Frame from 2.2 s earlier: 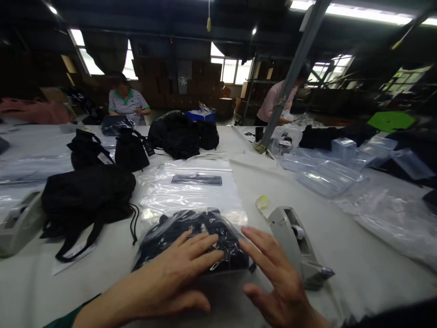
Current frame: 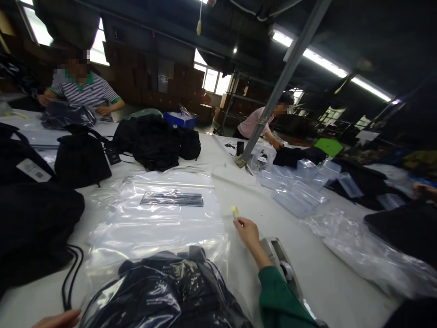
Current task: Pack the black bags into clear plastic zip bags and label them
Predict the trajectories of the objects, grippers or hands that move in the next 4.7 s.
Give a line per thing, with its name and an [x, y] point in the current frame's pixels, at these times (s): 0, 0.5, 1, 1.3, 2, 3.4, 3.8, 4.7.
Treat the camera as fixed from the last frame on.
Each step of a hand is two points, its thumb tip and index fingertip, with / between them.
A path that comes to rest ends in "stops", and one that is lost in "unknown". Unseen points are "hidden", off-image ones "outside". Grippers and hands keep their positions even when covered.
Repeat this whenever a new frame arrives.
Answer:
black bag packed in clear plastic: [160, 296] [160, 296] [160, 296] [160, 296] [160, 296] [160, 296] outside [166, 323]
yellow-backed label strip: [236, 213] [209, 229] [214, 231] [220, 237] hidden [242, 235] stops
white barcode label: hidden hidden hidden hidden [249, 234] [233, 252] [181, 262] [172, 268]
right hand: [233, 219]/[234, 221] [210, 238]/[202, 236] [228, 233]/[228, 220] [235, 231]/[234, 218] [257, 239]/[252, 230] [245, 249]/[240, 252] [190, 254]/[202, 256] [183, 261]/[190, 259]

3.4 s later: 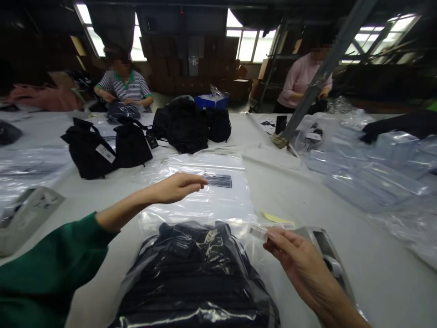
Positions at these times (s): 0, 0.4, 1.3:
black bag packed in clear plastic: [195, 278] [186, 277] [186, 269]
white barcode label: [258, 233] [203, 232] [198, 236]
left hand: [205, 186]/[212, 185] [174, 259]/[192, 245] [167, 265]/[185, 233]
right hand: [272, 232]/[268, 235] [211, 227]/[223, 231] [208, 232]/[213, 232]

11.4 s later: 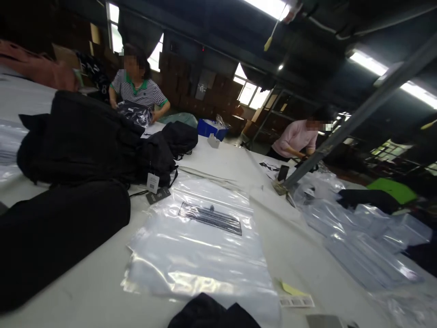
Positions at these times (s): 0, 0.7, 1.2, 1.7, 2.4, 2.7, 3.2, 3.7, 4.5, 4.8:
black drawstring bag: [213, 315] outside outside hidden hidden hidden hidden hidden hidden hidden

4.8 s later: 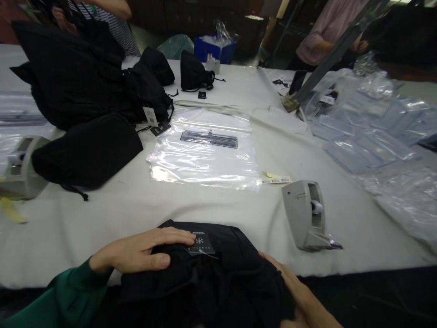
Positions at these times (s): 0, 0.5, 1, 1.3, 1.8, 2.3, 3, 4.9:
black drawstring bag: [205, 278] [200, 239] [213, 233] [216, 233] [214, 232] [217, 229] [214, 212] [214, 212]
clear plastic zip bag: [207, 149] [207, 149] [207, 149] [207, 149] [207, 149] [207, 149] [210, 150] [218, 150]
left hand: [170, 261]/[193, 240] [169, 213]/[171, 211] unknown
right hand: [274, 307]/[264, 250] [252, 232]/[255, 219] [250, 213]/[254, 209] [226, 201]/[225, 196] [227, 197]/[226, 197] [233, 197]/[230, 200] [233, 163]/[232, 169] [262, 164]/[265, 166]

